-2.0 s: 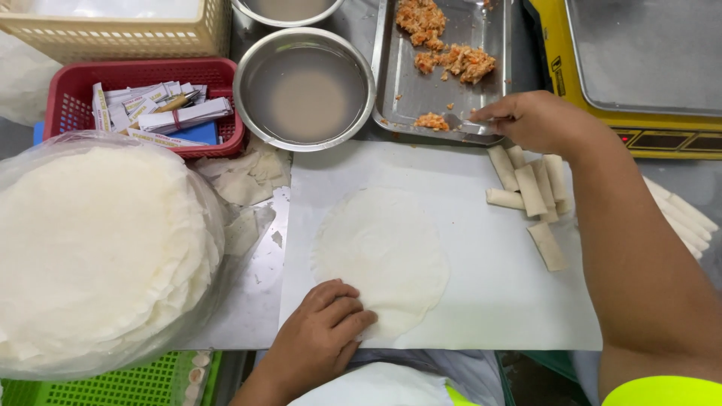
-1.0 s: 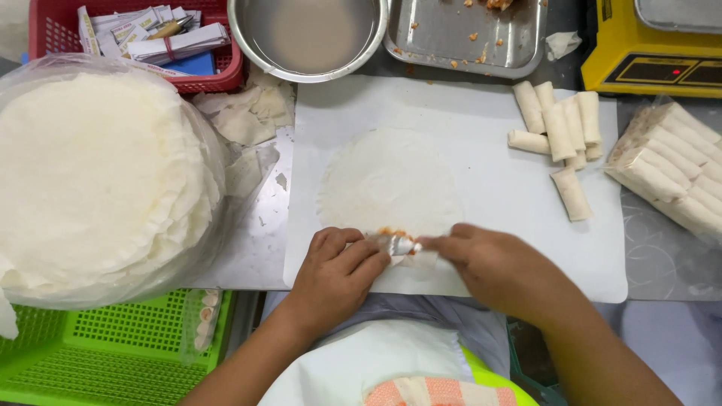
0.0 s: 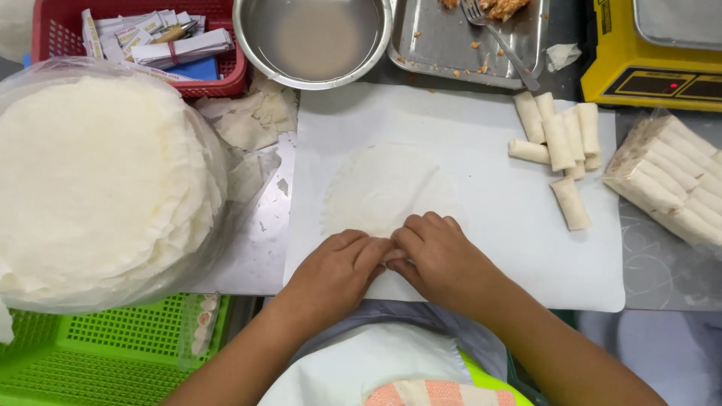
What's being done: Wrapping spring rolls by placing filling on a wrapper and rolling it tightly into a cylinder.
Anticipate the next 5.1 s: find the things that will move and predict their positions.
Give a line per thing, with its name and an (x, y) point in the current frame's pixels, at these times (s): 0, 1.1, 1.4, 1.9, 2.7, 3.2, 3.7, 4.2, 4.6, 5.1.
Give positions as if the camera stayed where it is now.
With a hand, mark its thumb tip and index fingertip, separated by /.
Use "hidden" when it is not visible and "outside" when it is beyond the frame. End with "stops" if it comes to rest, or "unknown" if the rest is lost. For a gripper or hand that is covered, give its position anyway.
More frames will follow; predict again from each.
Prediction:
spring roll wrapper: (389, 205) (392, 201) (387, 201) (406, 199) (398, 198) (395, 197) (392, 188) (395, 242) (393, 246) (390, 247)
left hand: (383, 266)/(390, 243) (365, 218)/(358, 213) (358, 236)/(337, 218) (381, 234)/(383, 226) (372, 246)/(394, 240) (387, 211)/(380, 210) (384, 201)/(388, 196) (382, 270)/(390, 251) (377, 270)/(384, 258) (378, 274)/(386, 259)
right hand: (394, 265)/(397, 249) (429, 212)/(429, 203) (408, 224)/(402, 211) (436, 262)/(423, 220) (404, 257)/(405, 247) (407, 216)/(414, 214) (407, 179)/(404, 168) (400, 82)/(368, 73) (465, 210)/(388, 211) (448, 229)/(382, 199)

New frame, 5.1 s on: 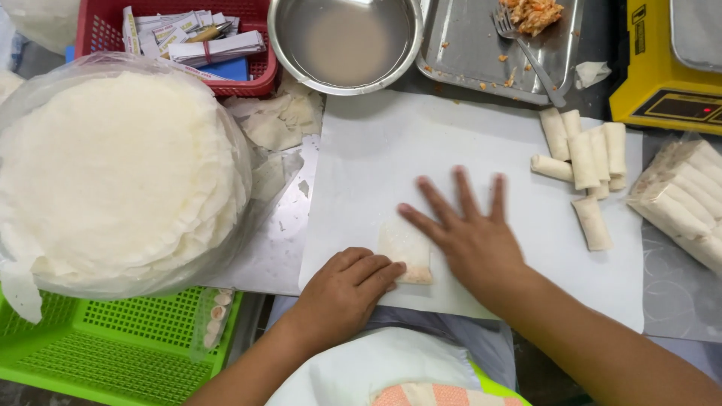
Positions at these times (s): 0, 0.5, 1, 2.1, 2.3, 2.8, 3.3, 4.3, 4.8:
metal fork: (527, 54) (527, 54) (527, 54) (527, 54) (527, 54) (527, 54) (527, 54) (527, 54) (518, 39)
spring roll wrapper: (406, 254) (405, 250) (407, 247) (404, 232) (408, 298) (617, 211) stops
spring roll wrapper: hidden hidden hidden hidden hidden (107, 170) (104, 177) (436, 189) (426, 216)
left hand: (392, 279)/(401, 266) (396, 266)/(396, 260) (395, 254)/(396, 241) (391, 214)/(387, 218) (396, 272)/(382, 276) (195, 211)/(181, 198) (156, 177)/(165, 171) (348, 200)/(365, 207) (409, 296)/(410, 283)
right hand: (463, 239)/(400, 205) (415, 267)/(412, 267) (422, 260)/(421, 251) (397, 245)/(410, 224) (419, 313)/(420, 296) (626, 226)/(642, 205) (462, 250)/(466, 221) (461, 264)/(426, 247) (536, 70)/(540, 68)

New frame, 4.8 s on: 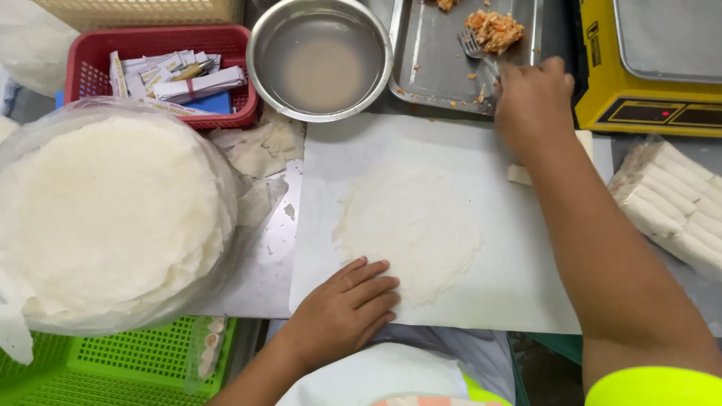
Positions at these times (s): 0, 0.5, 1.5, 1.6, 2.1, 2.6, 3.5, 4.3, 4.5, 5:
metal fork: (483, 59) (497, 24) (448, 258) (437, 271) (452, 264) (497, 190) (531, 81) stops
spring roll wrapper: (408, 231) (408, 231) (408, 231) (408, 231) (408, 231) (403, 231) (403, 224) (413, 218) (407, 217) (402, 212)
portion of orange filling: hidden (481, 29) (402, 269) (399, 270) (402, 273) (405, 271) hidden hidden hidden hidden
left hand: (395, 311)/(395, 298) (393, 307)/(391, 300) (379, 292)/(386, 295) (381, 288)/(386, 292) (382, 288)/(393, 291) (385, 298)/(394, 294) (387, 278)/(388, 267) (368, 260)/(369, 253) (388, 255)/(389, 246) (398, 266)/(404, 261)
right hand: (502, 86)/(506, 83) (516, 91)/(507, 65) (504, 278)/(484, 259) (492, 290)/(467, 268) (514, 272)/(480, 258) (548, 245)/(527, 212) (407, 277)/(411, 268) (399, 273)/(381, 244) (444, 270)/(426, 240) (419, 278)/(404, 263)

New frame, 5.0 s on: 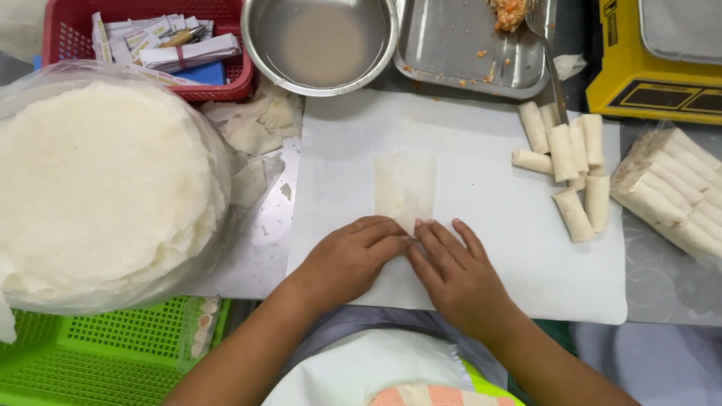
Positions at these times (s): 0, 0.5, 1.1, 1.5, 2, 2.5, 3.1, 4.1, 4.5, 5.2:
spring roll wrapper: (404, 195) (401, 194) (403, 185) (396, 228) (387, 244) (389, 253) (387, 247) (394, 227) (392, 222) (403, 264)
left hand: (399, 250)/(405, 246) (393, 241)/(399, 231) (407, 224)/(408, 211) (392, 263)/(401, 248) (372, 277)/(384, 268) (369, 281)/(386, 276) (383, 271)/(388, 260) (379, 228)/(378, 224) (378, 227)/(377, 220) (340, 229)/(350, 217)
right hand: (419, 263)/(405, 247) (418, 243)/(417, 230) (418, 205)/(402, 194) (413, 156)/(405, 118) (436, 100)/(382, 88) (412, 220)/(348, 197) (402, 272)/(395, 258) (403, 224)/(404, 228) (403, 225)/(405, 212) (412, 281)/(414, 262)

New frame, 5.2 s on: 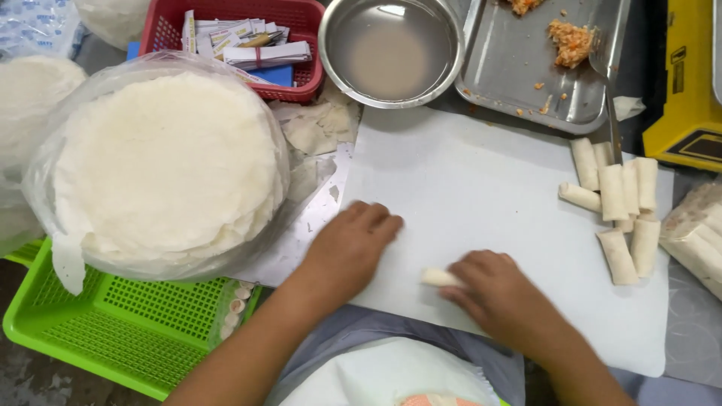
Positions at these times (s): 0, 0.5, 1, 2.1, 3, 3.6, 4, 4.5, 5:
metal fork: (608, 90) (608, 90) (608, 90) hidden (554, 159) (498, 287) (487, 275) (572, 106) (572, 121)
spring roll wrapper: (443, 277) (637, 204) (639, 211) stops
spring roll wrapper: (169, 160) (158, 160) (352, 251) (448, 234) (448, 234) (448, 234) (448, 234) (454, 224) (452, 236)
portion of orange filling: hidden hidden hidden (574, 47) (501, 152) (433, 267) (432, 270) (447, 262) (443, 270)
left hand: (385, 235)/(396, 225) (258, 176)/(246, 172) (310, 234)/(318, 239) (413, 292)/(416, 290) (412, 281)/(416, 285) (403, 292)/(416, 280) (410, 278)/(417, 291) (432, 252)/(428, 250) (446, 259)/(450, 246)
right hand: (445, 296)/(447, 278) (613, 207)/(669, 179) (410, 282)/(429, 151) (630, 118)/(622, 94) (616, 192)/(583, 165) (569, 320)/(525, 291) (546, 313)/(513, 282) (623, 170)/(599, 133) (606, 173)/(593, 140)

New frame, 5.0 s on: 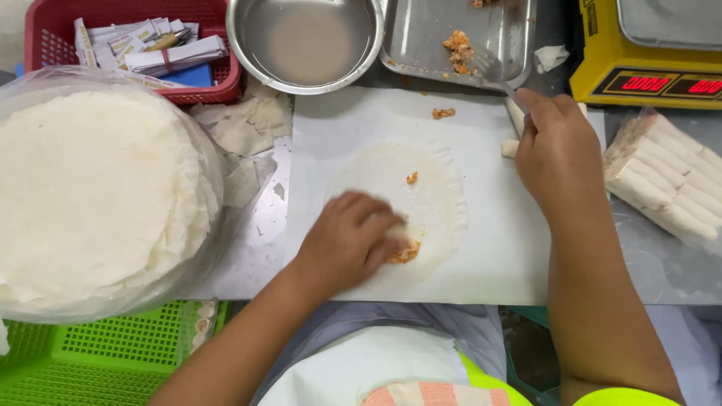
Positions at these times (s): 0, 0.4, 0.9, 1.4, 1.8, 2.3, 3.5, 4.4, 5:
metal fork: (496, 76) (491, 114) (437, 94) (468, 98) (458, 108) (446, 127) (486, 53) stops
spring roll wrapper: (404, 211) (404, 211) (404, 211) (404, 211) (404, 211) (404, 211) (404, 211) (392, 188) (397, 197)
small scrap of orange filling: (443, 113) (443, 113) (443, 113) (443, 113) (443, 113) (428, 115) hidden hidden hidden
left hand: (398, 235)/(400, 222) (418, 142)/(421, 139) (383, 101)/(392, 95) (392, 104)/(403, 92) (404, 121)/(415, 86) (406, 118)/(413, 98) (368, 274)/(378, 285) (381, 253)/(379, 223) (372, 252)/(374, 243)
right hand: (537, 123)/(521, 92) (539, 157)/(521, 131) (475, 135)/(455, 106) (516, 149)/(498, 118) (515, 147)/(491, 121) (485, 173)/(469, 144) (445, 123)/(432, 132) (388, 245)/(390, 220) (412, 244)/(405, 233)

